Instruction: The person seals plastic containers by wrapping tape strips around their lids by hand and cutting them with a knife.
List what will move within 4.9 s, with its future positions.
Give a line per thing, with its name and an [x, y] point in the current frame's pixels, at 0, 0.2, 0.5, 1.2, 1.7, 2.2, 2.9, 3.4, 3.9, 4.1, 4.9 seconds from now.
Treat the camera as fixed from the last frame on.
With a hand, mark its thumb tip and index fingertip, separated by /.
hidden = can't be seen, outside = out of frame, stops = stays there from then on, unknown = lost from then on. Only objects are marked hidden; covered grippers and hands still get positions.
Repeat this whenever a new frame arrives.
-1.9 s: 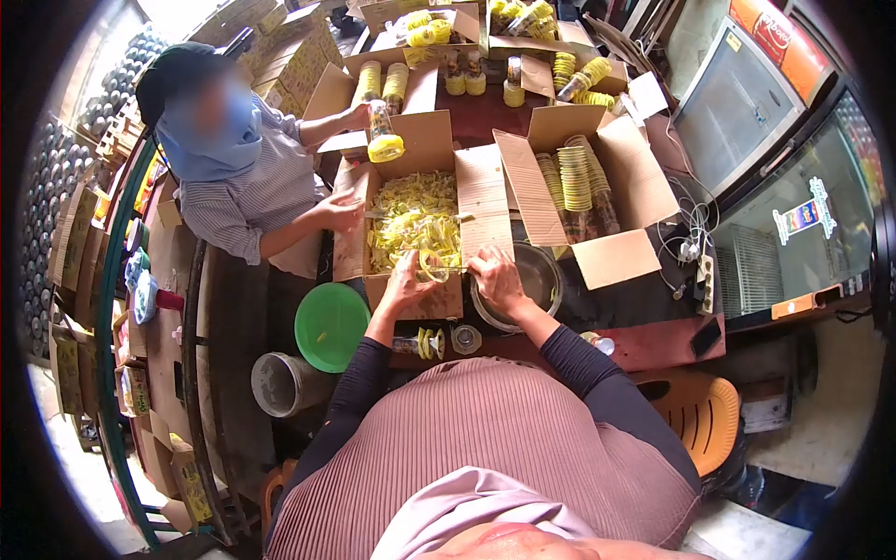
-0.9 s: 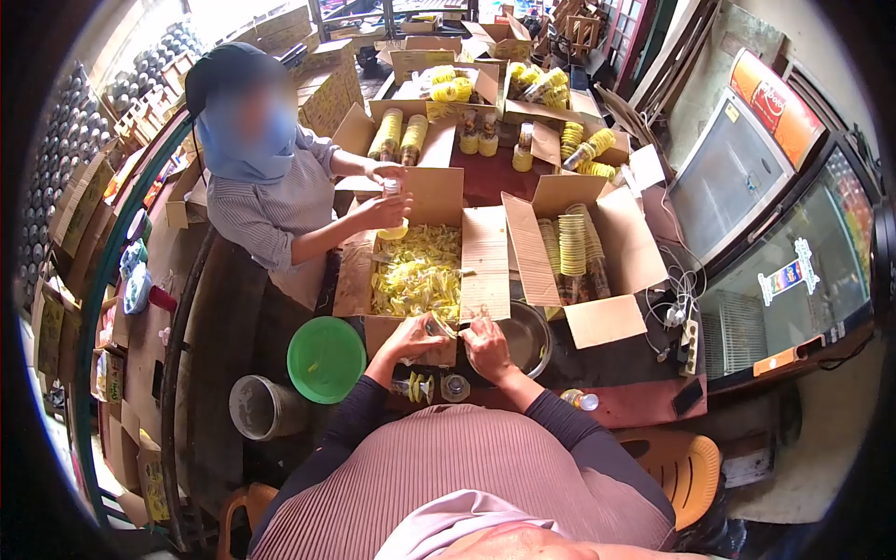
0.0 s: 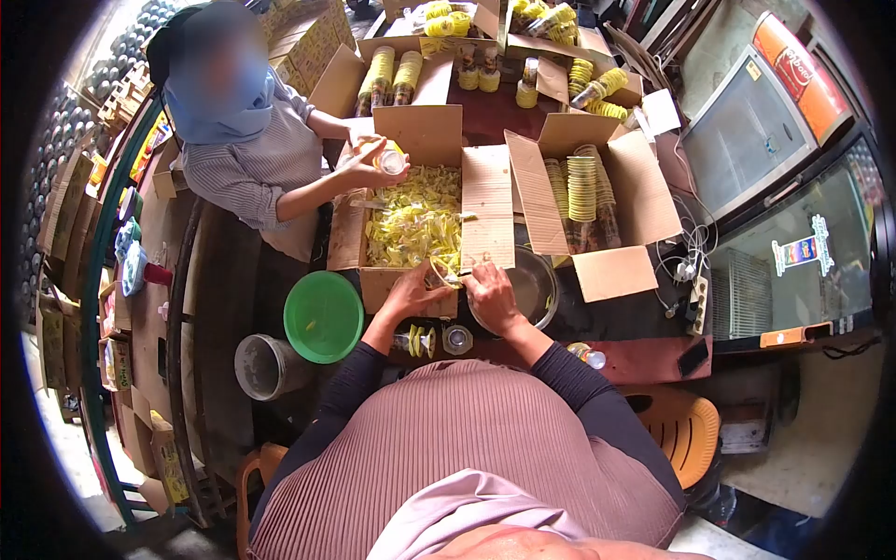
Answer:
clear plastic cup with yellow rim: [440, 274] [437, 277] [428, 279] [430, 286] [428, 276] [430, 280] [427, 272] [417, 268] [428, 280] [439, 293] [424, 311]
small metal knife: [465, 273] [462, 276] [455, 275] [450, 283] [456, 277] [455, 280] [452, 263] [465, 255] [463, 253] [468, 262] [468, 262]
left hand: [451, 290]/[439, 268] [449, 288]/[445, 278] [437, 287]/[439, 282] [438, 296]/[439, 284] [435, 287]/[433, 267] [444, 292]/[439, 271] [436, 285]/[438, 273] [426, 281]/[416, 259] [434, 297]/[431, 275] [445, 311]/[440, 286] [431, 341]/[440, 322]
right hand: [472, 286]/[468, 280] [468, 289]/[463, 281] [464, 282]/[458, 276] [463, 294]/[456, 284] [465, 280]/[462, 278] [467, 287]/[464, 284] [457, 270]/[459, 266] [471, 269]/[476, 261] [460, 268]/[470, 259] [443, 294]/[451, 284] [453, 306]/[459, 317]

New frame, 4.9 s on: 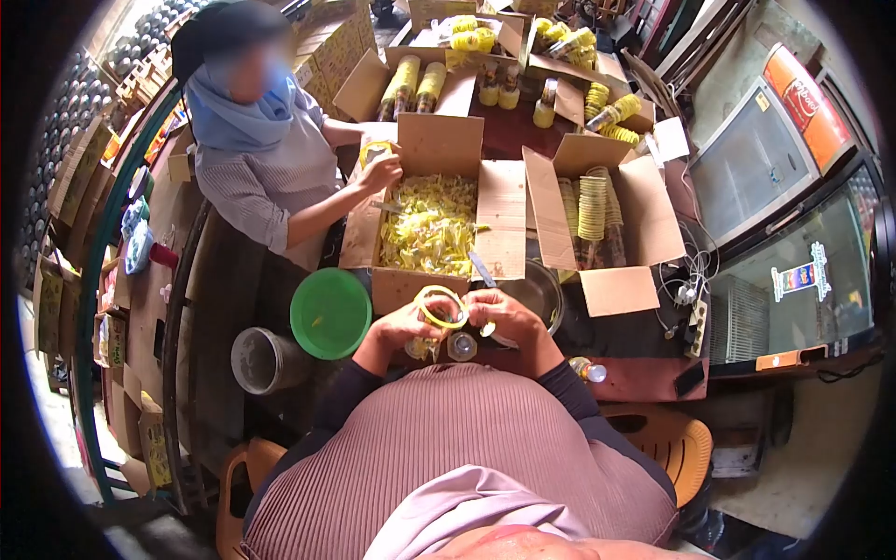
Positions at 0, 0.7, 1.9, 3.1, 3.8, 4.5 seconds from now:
clear plastic cup with yellow rim: [440, 309] [427, 305] [440, 308] [441, 289] [418, 282] [411, 289]
left hand: [444, 339]/[454, 322] [440, 339]/[437, 295] [445, 326]/[443, 291] [449, 304]/[432, 270] [429, 297]/[414, 263] [431, 301]/[406, 273]
right hand: [469, 306]/[472, 318] [468, 250]/[470, 227] [500, 307]/[503, 301] [489, 248]/[485, 249] [453, 273]/[448, 271] [481, 276]/[490, 270]

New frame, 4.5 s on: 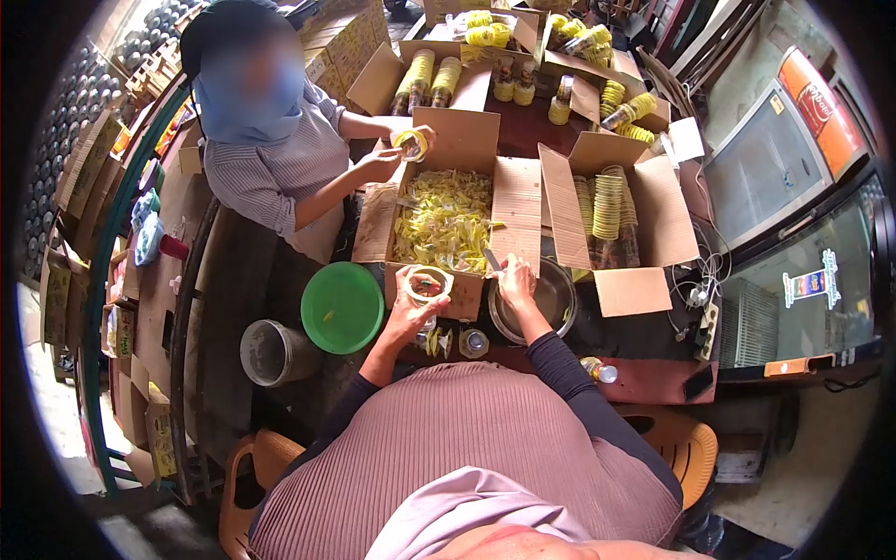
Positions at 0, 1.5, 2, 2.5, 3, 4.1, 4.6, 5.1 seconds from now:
clear plastic cup with yellow rim: [426, 286] [449, 278] [458, 283] [458, 285] [462, 280] [466, 297] [465, 292] [467, 284]
small metal knife: [493, 262] [471, 270] [468, 272] [468, 280] [485, 277] [473, 280] [482, 278] [491, 277]
left hand: [446, 298]/[420, 269] [452, 275]/[432, 259] [452, 276]/[460, 278] [456, 284]/[454, 282] [461, 282]/[462, 279] [462, 282]/[459, 282] [461, 281]/[460, 278] [465, 289]/[469, 281]
right hand: [495, 273]/[504, 267] [475, 281]/[477, 276] [475, 287]/[476, 279] [476, 292]/[475, 282] [489, 291]/[491, 282] [478, 295]/[479, 284] [475, 287]/[476, 280] [496, 283]/[498, 281]

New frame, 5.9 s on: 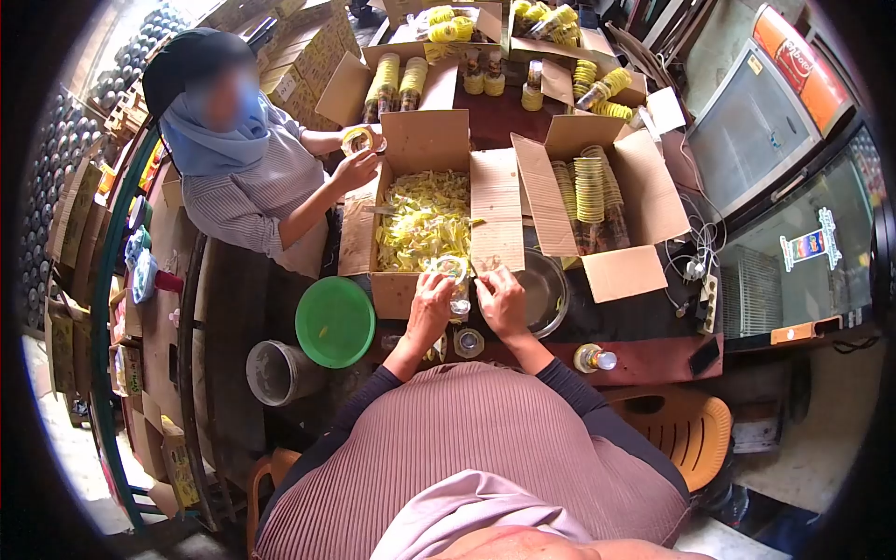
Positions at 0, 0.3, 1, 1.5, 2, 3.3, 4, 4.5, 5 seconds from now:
clear plastic cup with yellow rim: [454, 283] [463, 284] [435, 280] [432, 286] [411, 280] [522, 313] [596, 353] [592, 351] [596, 366]
small metal knife: [475, 274] [472, 275] [465, 277] [458, 288] [486, 262] stops
left hand: [451, 290]/[454, 283] [461, 298]/[465, 290] [446, 288]/[425, 261] [438, 282]/[425, 258] [441, 291]/[418, 262] [484, 342]/[476, 300] [436, 326]/[435, 314] [440, 330]/[438, 319] [479, 355]/[481, 328]
right hand: [478, 281]/[482, 279] [480, 278]/[481, 272] [482, 288]/[479, 279] [471, 296]/[469, 289] [493, 271]/[494, 262] [547, 303]/[536, 301] [607, 357]/[622, 354] [604, 337]/[608, 336] [599, 334]/[617, 326]

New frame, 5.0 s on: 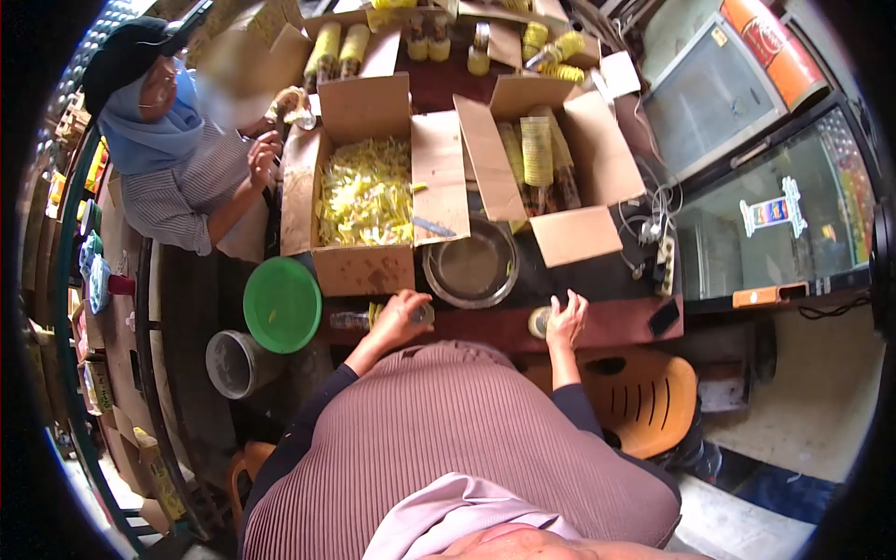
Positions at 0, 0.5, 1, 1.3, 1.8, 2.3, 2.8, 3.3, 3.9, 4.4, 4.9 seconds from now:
clear plastic cup with yellow rim: [420, 315] [429, 303] [405, 276] [382, 273] [363, 270] [385, 280] [386, 294] [367, 286] [365, 270] [385, 283] [395, 288]
left hand: [429, 327]/[429, 299] [413, 310]/[411, 293] [410, 308]/[395, 269] [392, 293]/[378, 258] [380, 297]/[353, 263] [390, 301]/[362, 273] [389, 326]/[382, 289] [374, 298]/[348, 273] [372, 287]/[349, 261] [389, 307]/[371, 274] [402, 315]/[391, 276]
right hand: [553, 299]/[572, 290] [502, 287]/[512, 277] [399, 293]/[407, 278] [385, 280]/[381, 274] [427, 236]/[433, 224] [379, 279]/[399, 270] [382, 282]/[396, 289] [449, 198]/[442, 209] [372, 209]/[385, 186] [381, 275]/[388, 264] [391, 263]/[395, 278]

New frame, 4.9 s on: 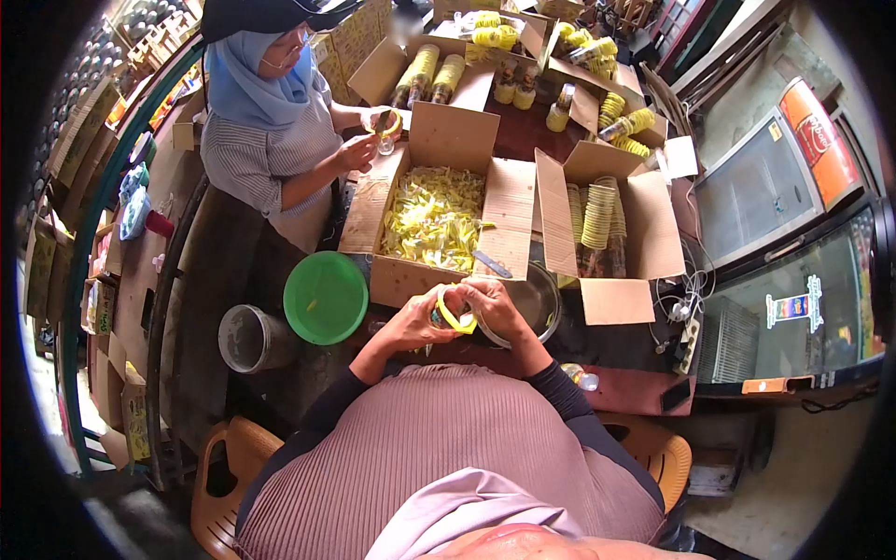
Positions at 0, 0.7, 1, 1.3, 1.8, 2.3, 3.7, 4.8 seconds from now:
clear plastic cup with yellow rim: [452, 311] [426, 304] [433, 299] [440, 318] [433, 324] [424, 323] [420, 304] [440, 281]
small metal knife: [491, 263] [491, 263] [491, 263] [491, 263] [491, 263] [491, 263] [485, 262] [455, 297]
left hand: [460, 336]/[458, 299] [435, 323]/[418, 290] [435, 317]/[423, 283] [442, 333]/[432, 304] [446, 343]/[426, 316] [425, 342]/[419, 308] [424, 324]/[413, 292] [437, 306]/[430, 256]
right hand: [461, 287]/[459, 301] [519, 257]/[515, 274] [448, 299]/[460, 298] [442, 314]/[462, 309] [438, 312]/[449, 313] [430, 309]/[438, 317] [491, 273]/[496, 268] [473, 311]/[466, 298]

